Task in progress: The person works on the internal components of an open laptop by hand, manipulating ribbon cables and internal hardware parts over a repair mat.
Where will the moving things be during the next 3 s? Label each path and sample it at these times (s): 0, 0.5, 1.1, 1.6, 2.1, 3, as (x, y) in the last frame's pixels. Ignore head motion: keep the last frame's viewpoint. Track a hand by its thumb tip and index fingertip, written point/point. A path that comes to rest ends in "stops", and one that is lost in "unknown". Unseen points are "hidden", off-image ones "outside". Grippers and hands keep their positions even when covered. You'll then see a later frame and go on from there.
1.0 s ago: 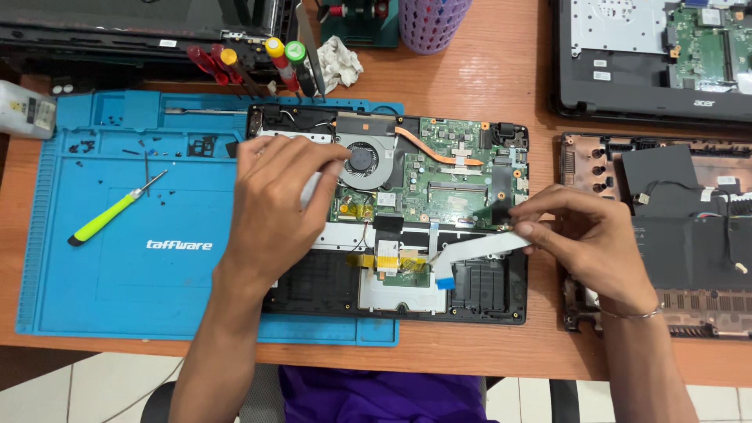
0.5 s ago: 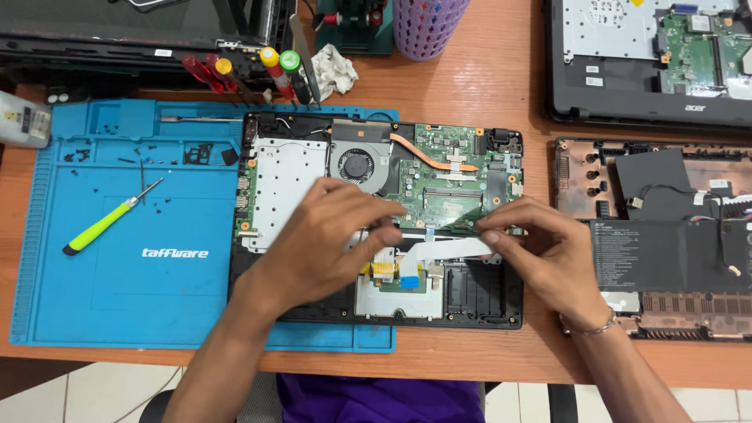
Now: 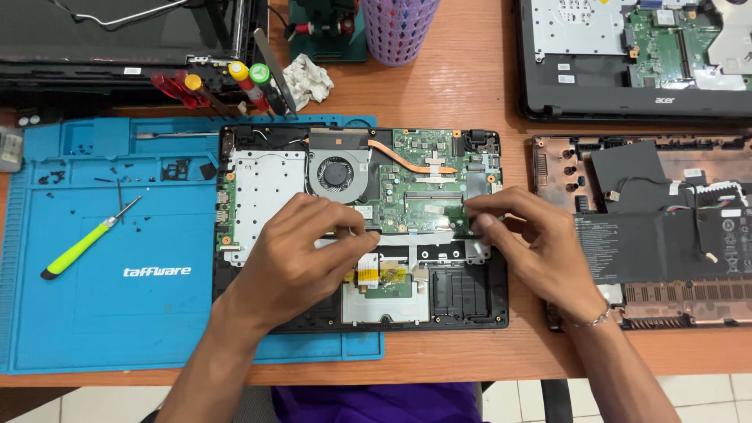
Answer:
white ribbon cable with blue ends: (414, 240) (403, 260) (366, 269) (382, 279) (382, 254) (398, 256)
left hand: (363, 248)/(371, 241) (355, 282)/(358, 269) (392, 294)/(390, 289) (339, 277)/(334, 276) (347, 261)/(331, 283) (345, 265)/(331, 272)
right hand: (483, 222)/(472, 205) (454, 259)/(452, 237) (430, 309)/(423, 284) (438, 280)/(444, 284) (432, 262)/(437, 226) (445, 259)/(438, 222)

